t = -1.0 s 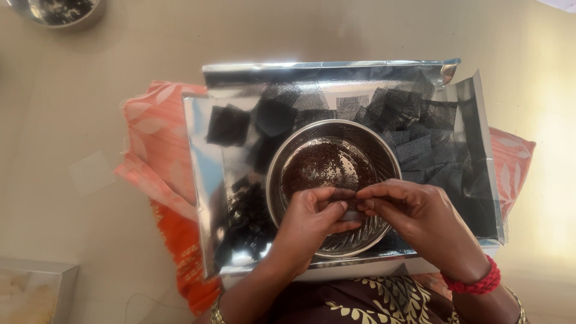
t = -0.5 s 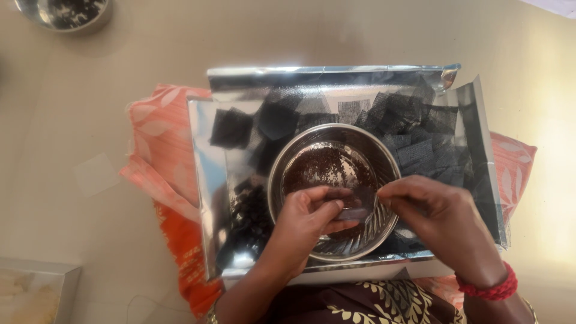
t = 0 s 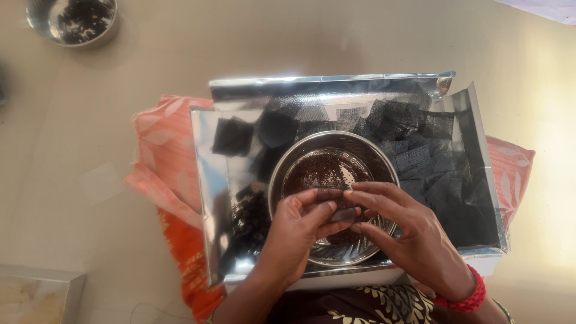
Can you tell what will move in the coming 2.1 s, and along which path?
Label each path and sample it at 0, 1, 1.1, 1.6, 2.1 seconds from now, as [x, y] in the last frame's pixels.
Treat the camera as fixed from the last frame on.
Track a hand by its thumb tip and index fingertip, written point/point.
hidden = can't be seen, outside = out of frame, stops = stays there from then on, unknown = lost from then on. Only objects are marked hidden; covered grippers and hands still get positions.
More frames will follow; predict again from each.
left hand: [333, 202]/[343, 197] [337, 206]/[347, 202] [336, 207]/[346, 202] [338, 215]/[342, 211] [330, 206]/[342, 197]
right hand: [357, 233]/[348, 194] [360, 222]/[355, 210] [361, 222]/[356, 210] [355, 221]/[349, 202] [370, 214]/[364, 206]

